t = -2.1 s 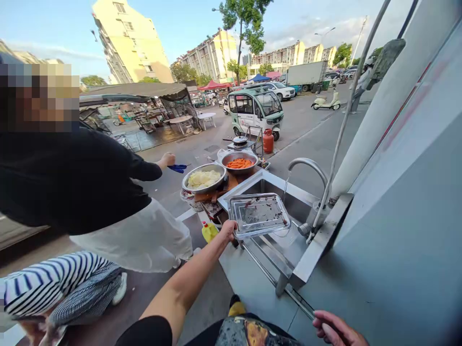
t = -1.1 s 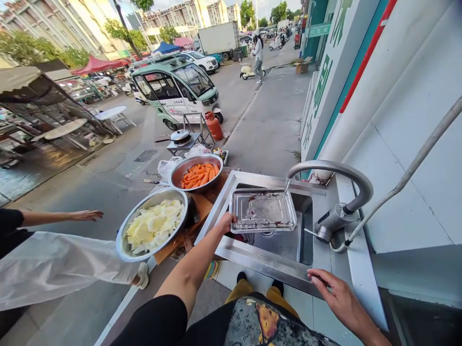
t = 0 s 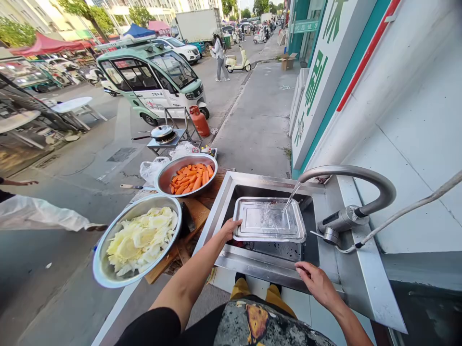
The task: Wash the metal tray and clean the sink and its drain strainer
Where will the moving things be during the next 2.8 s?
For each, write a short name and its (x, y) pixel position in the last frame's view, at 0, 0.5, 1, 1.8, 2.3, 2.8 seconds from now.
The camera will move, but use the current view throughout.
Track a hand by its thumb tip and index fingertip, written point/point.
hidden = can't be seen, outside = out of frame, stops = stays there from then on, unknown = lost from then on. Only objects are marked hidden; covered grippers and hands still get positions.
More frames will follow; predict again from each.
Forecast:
rectangular metal tray: (269, 219) (270, 205) (246, 206) (264, 220) (263, 217) (251, 211)
gray dishcloth: hidden (243, 236) (249, 241) (265, 210) (253, 210) (267, 217)
left hand: (248, 219)/(242, 220) (253, 205)/(253, 202) (228, 207)/(229, 204) (239, 230)/(241, 218) (240, 226)/(239, 216) (233, 228)/(234, 220)
right hand: (297, 268)/(292, 268) (246, 245)/(246, 234) (254, 243)/(258, 246) (256, 214)/(259, 203) (240, 220)/(238, 209) (276, 210)/(273, 209)

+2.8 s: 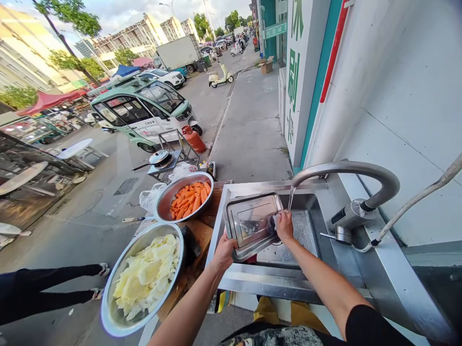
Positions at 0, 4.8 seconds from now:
left hand: (237, 247)/(236, 238) (236, 222)/(242, 219)

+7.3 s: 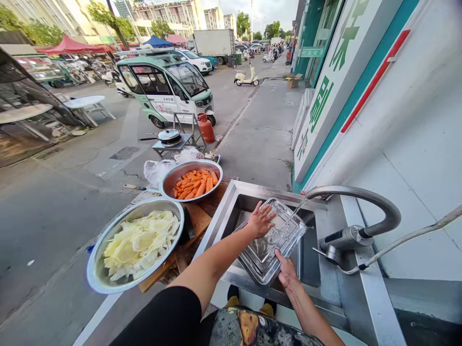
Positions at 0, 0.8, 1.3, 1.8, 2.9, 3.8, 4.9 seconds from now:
rectangular metal tray: (271, 239) (252, 220) (245, 217) (238, 226) (231, 226) (231, 219) (231, 216)
left hand: (275, 224)/(276, 213) (237, 213)/(245, 210) (229, 214)/(239, 207) (226, 220)/(236, 215) (221, 221)/(227, 216) (215, 226)/(220, 220) (218, 217)/(223, 212)
right hand: (275, 248)/(274, 247) (275, 242)/(280, 245) (300, 240)/(304, 248) (305, 234)/(307, 245) (306, 234)/(310, 247) (260, 228)/(261, 224) unknown

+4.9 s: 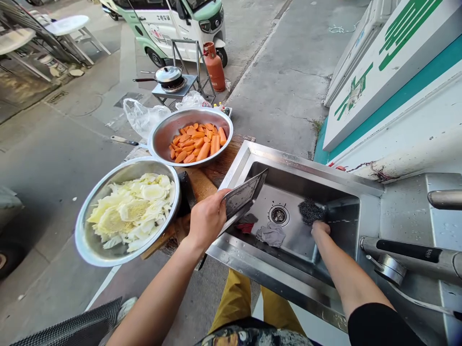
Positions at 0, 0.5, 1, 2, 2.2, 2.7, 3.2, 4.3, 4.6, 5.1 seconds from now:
rectangular metal tray: (243, 198) (238, 198) (241, 195) (242, 197) (247, 197) (254, 198) (251, 199) (265, 293) (271, 330) outside
gray dishcloth: (271, 235) (283, 243) (299, 255) (299, 255) (299, 255) (299, 255) (299, 255) hidden hidden hidden
round metal drain strainer: (279, 215) (279, 215) (279, 215) (279, 215) (279, 215) (279, 215) (278, 216) (276, 275) outside outside
left hand: (223, 198)/(231, 192) (220, 196)/(227, 190) (223, 200)/(230, 193) (224, 205)/(234, 197) (229, 207)/(239, 199) (233, 208)/(244, 201) (231, 206)/(240, 198) unknown

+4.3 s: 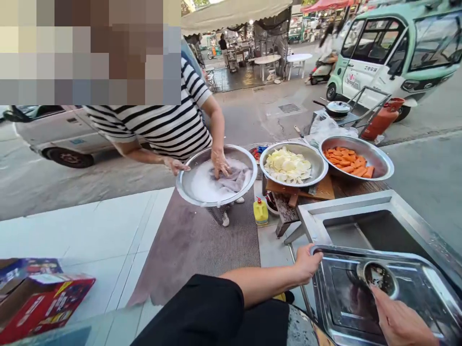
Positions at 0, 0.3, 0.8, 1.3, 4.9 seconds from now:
rectangular metal tray: (346, 281) (331, 301) (242, 316) (199, 319) (236, 143)
round metal drain strainer: (378, 279) (315, 280) (234, 284) (181, 307) (258, 159)
right hand: (379, 304)/(374, 285) (321, 304)/(309, 287) (242, 297)/(235, 295) (191, 314)/(192, 315) (261, 161)/(263, 161)

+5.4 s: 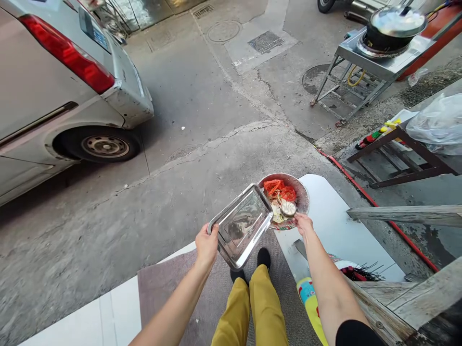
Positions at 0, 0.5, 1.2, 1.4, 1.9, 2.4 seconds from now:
rectangular metal tray: (240, 225) (240, 231) (266, 237) (268, 239) (261, 256) (263, 248)
round metal drain strainer: (292, 216) (293, 217) (260, 236) (259, 233) (276, 238) (270, 228)
left hand: (218, 223)/(217, 226) (216, 229)/(216, 231) (221, 234)/(218, 236) (214, 238)/(214, 234) (205, 251)/(205, 246) (202, 248)/(199, 246)

